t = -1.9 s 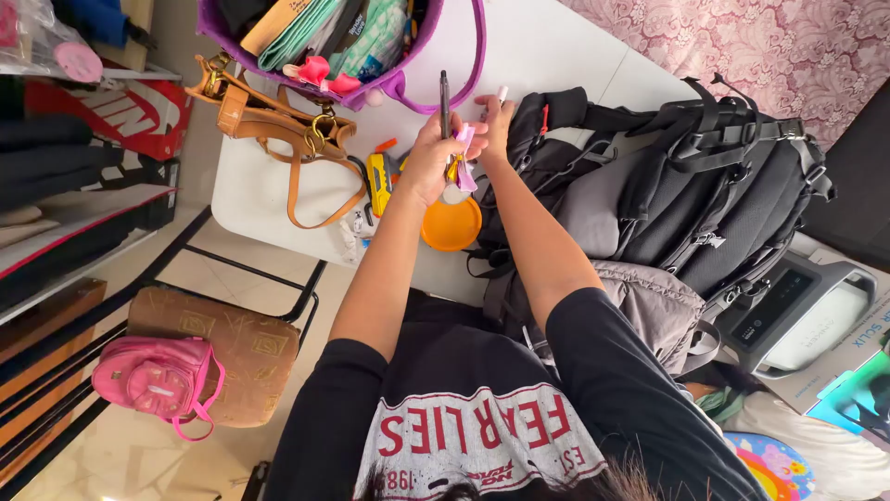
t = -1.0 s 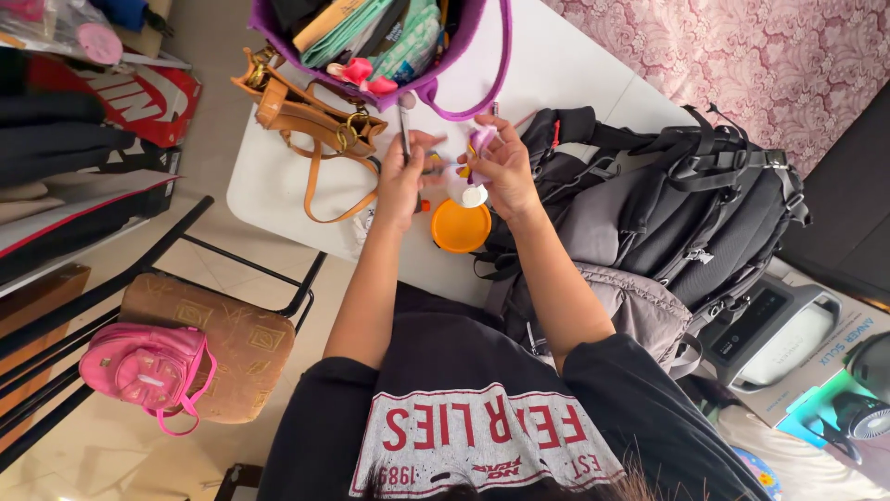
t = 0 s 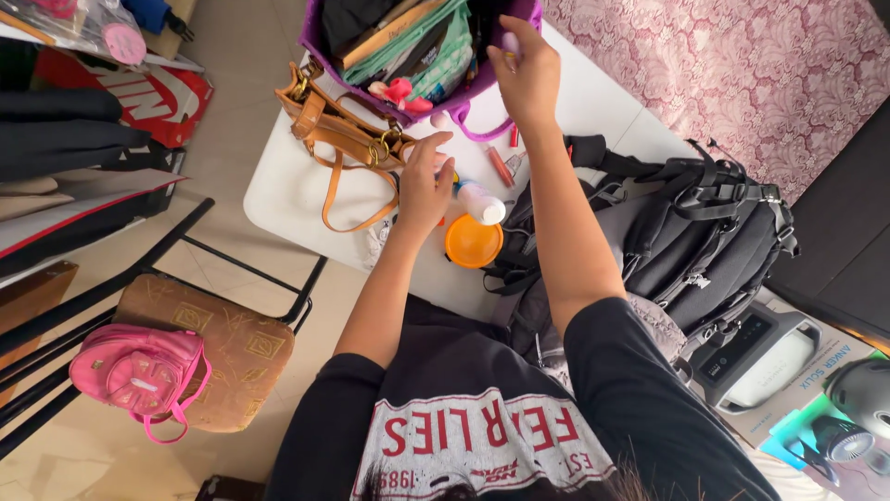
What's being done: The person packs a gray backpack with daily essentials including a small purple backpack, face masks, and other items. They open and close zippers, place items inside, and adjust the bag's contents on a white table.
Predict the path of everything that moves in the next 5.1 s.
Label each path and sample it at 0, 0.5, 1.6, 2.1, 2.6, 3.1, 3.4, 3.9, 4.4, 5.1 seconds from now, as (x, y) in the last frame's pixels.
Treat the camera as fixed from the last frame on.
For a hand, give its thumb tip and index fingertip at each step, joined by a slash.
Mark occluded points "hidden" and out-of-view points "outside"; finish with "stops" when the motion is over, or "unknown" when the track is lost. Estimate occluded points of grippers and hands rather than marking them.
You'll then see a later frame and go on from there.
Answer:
gray backpack: (647, 327) (647, 327) (647, 327) (647, 327) (647, 327) (650, 393) (656, 384) (717, 420) (684, 383) (664, 352)
lilac bow hair clip: (510, 46) (428, 175) (388, 154) (376, 198) (398, 184) stops
left hand: (451, 162)/(449, 136) (388, 178)/(389, 162) (378, 210)/(375, 196) (340, 234)/(338, 220) (379, 217)/(378, 199) (527, 338)/(552, 323) (547, 309)/(564, 301) (612, 277)/(631, 272) (617, 282)/(633, 275) (632, 291)/(643, 293)
right hand: (488, 51)/(499, 16) (413, 184)/(432, 147) (392, 170)/(388, 163) (380, 220)/(380, 213) (395, 217)/(387, 189) (567, 324)/(586, 300) (583, 361)/(612, 331) (608, 360)/(611, 356) (629, 314)/(637, 297) (605, 267)/(602, 259)

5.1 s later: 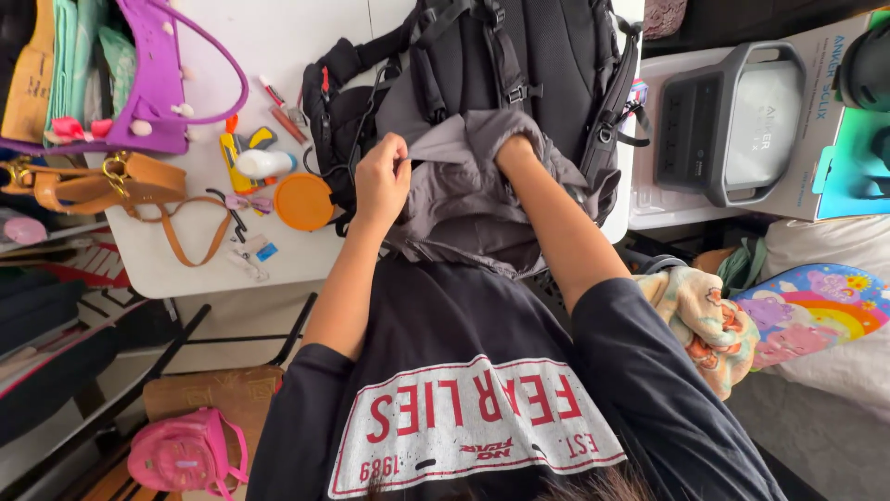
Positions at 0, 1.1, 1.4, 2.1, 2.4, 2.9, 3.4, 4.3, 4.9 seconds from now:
gray backpack: (480, 188) (484, 187) (487, 179) (475, 191) (468, 194) (470, 194) (469, 206) stops
left hand: (402, 153)/(399, 148) (400, 148)/(392, 132) (396, 146)/(395, 132) (407, 152)/(409, 141) (403, 150)/(405, 142) (401, 154)/(401, 143) (346, 202)/(348, 199) (337, 217)/(325, 205) (398, 258)/(398, 224)
right hand: (473, 138)/(471, 131) (419, 197)/(414, 187) (415, 180)/(411, 178) (481, 168)/(483, 158) (459, 166)/(456, 156) (484, 196)/(476, 188) (354, 200)/(354, 193) (365, 199)/(361, 185) (459, 151)/(454, 147)

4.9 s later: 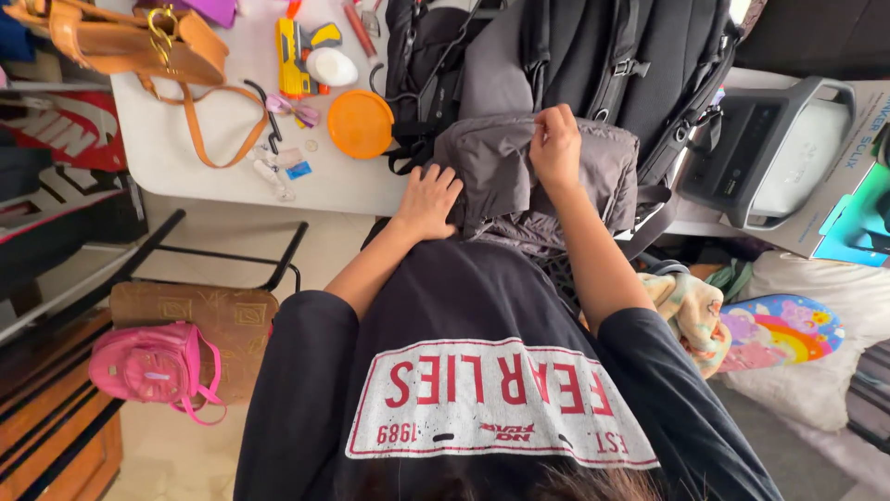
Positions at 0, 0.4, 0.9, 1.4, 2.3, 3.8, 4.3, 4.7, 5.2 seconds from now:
gray backpack: (535, 188) (544, 172) (534, 164) (511, 168) (518, 175) (483, 160) (490, 142) (481, 152) (492, 171)
left hand: (444, 227)/(453, 192) (474, 142)/(466, 123) (456, 142)/(444, 111) (443, 143)/(449, 114) (431, 117)/(414, 95) (574, 195)/(596, 197) (578, 191)/(594, 182) (582, 133)/(593, 59) (580, 81)/(563, 74)
right hand: (542, 129)/(540, 124) (477, 189)/(514, 166) (487, 173)/(480, 168) (445, 171)/(444, 171) (496, 176)/(489, 142) (551, 145)/(547, 131) (579, 111)/(582, 102) (556, 130)/(561, 109) (575, 190)/(573, 154)

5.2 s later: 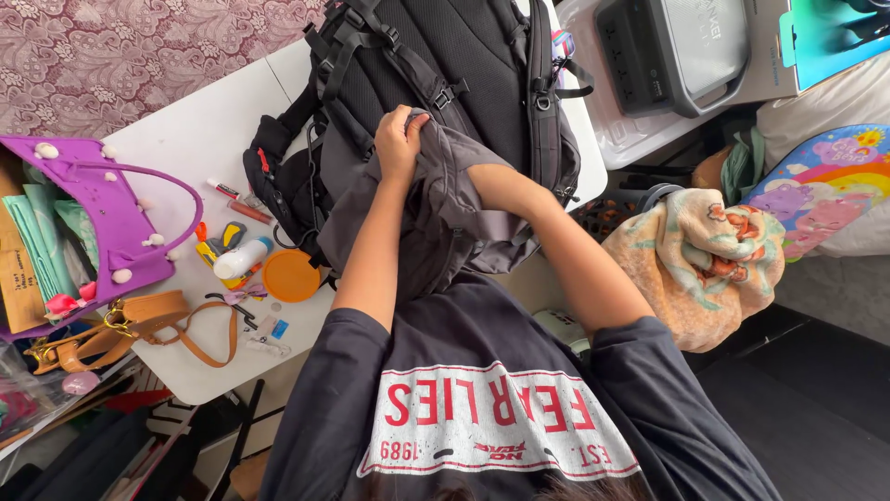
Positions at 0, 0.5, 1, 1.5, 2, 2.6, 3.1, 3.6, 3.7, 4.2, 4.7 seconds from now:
gray backpack: (431, 209) (439, 217) (450, 210) (450, 210) (450, 210) (450, 210) (430, 231) (394, 212) (395, 211) (397, 209) (395, 202)
crumpled face mask: hidden (515, 203) (394, 257) (257, 337) (237, 337) stops
small blue packet: hidden (499, 169) (350, 253) (235, 362) (220, 378) hidden hidden hidden hidden hidden hidden
small silver and purple trinket: hidden (518, 163) (360, 223) (237, 324) (230, 331) (236, 308) (227, 307) stops
left hand: (421, 112)/(408, 115) (439, 120)/(429, 110) (350, 261)/(337, 251) (241, 358)/(231, 359) (216, 374)/(218, 378) (239, 303)/(225, 303) (362, 317)/(347, 289) (365, 269)/(365, 253) (357, 269)/(358, 257) (305, 301)/(304, 277) (311, 287)/(299, 274)
right hand: (478, 194)/(456, 167) (526, 185)/(480, 145) (367, 220)/(351, 232) (244, 345)/(237, 337) (234, 346)/(225, 329) (262, 315)/(239, 299) (400, 268)/(357, 248) (364, 195)/(354, 181) (379, 267)/(371, 265) (420, 204)/(413, 179) (389, 193)/(376, 166)

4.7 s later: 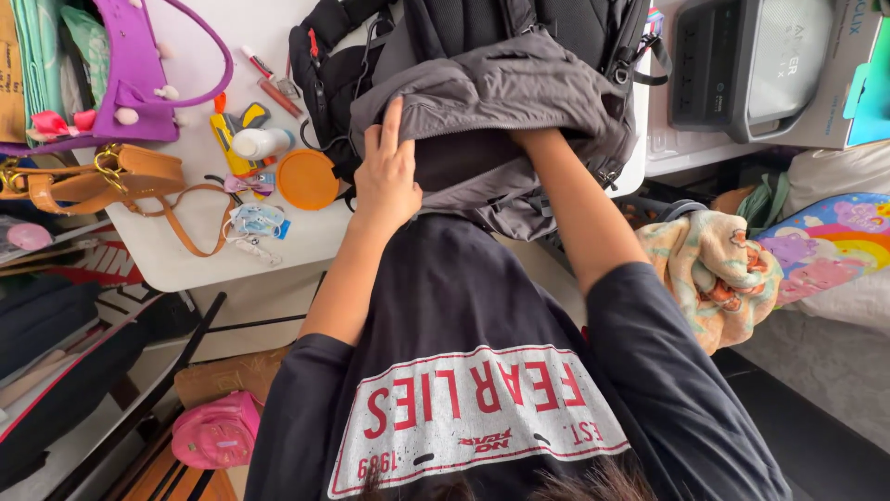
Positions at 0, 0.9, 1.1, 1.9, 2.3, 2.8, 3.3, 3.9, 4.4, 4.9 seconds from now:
gray backpack: (489, 132) (479, 153) (449, 146) (409, 163) (422, 173) (463, 159) (460, 161) (431, 281) stops
crumpled white tissue: hidden (269, 187) (247, 211) (255, 214) stops
folded white papers: hidden hidden hidden hidden hidden (463, 165) (454, 192) (466, 132) (417, 132) (434, 162)
blue notebook with brown back: hidden hidden hidden hidden (435, 138) (447, 148) (447, 178) (465, 144) (411, 166) (401, 168)
left hand: (408, 182)/(407, 162) (441, 189)/(432, 163) (426, 170)/(424, 153) (354, 192)/(351, 159) (428, 189)/(419, 185) (465, 199)/(465, 184) (454, 227)/(453, 216) (441, 217)/(429, 150) (424, 184)/(407, 150) (413, 177)/(408, 146)
right hand: (495, 119)/(493, 84) (286, 188)/(273, 169) (259, 217)/(248, 199) (497, 135)/(508, 124) (487, 184)/(475, 179) (487, 176)/(468, 149) (485, 184)/(477, 170) (479, 166)/(474, 112) (434, 214)/(446, 154) (457, 189)/(481, 147)

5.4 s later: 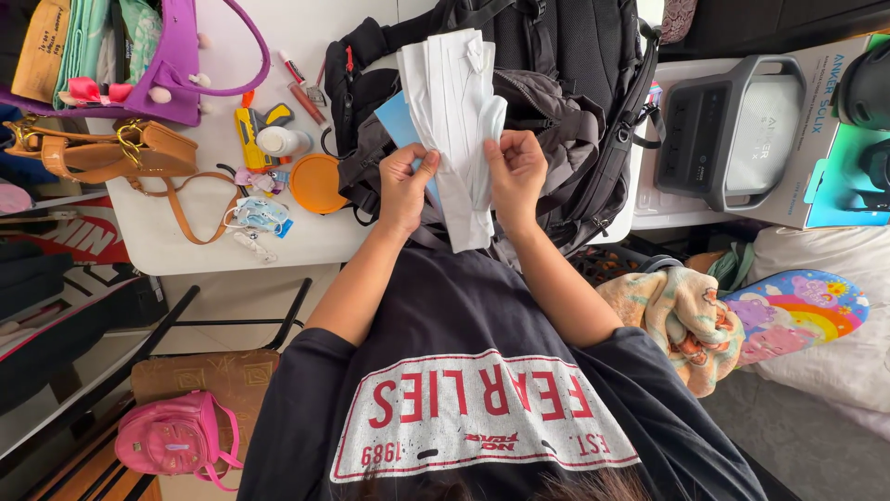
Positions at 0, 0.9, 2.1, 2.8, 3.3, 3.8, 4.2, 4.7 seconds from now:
folded white papers: (453, 132) (467, 125) (452, 119) (321, 151) (242, 160) (250, 180) stops
blue notebook with brown back: (410, 132) (376, 110) (387, 127) (221, 224) (123, 300) (132, 211) (203, 173) (395, 97)
left hand: (440, 154)/(442, 166) (410, 140)/(411, 150) (432, 145)/(438, 144) (227, 230)/(239, 237) (132, 315)/(71, 324) (154, 256)/(64, 261) (243, 232)/(102, 193) (318, 165)/(305, 125)
right hand: (482, 140)/(494, 141) (514, 143)/(516, 116) (499, 124)/(497, 118) (262, 200)/(250, 169) (209, 213)/(170, 192) (171, 211)/(153, 183) (192, 146)/(188, 135) (395, 133)/(391, 86)

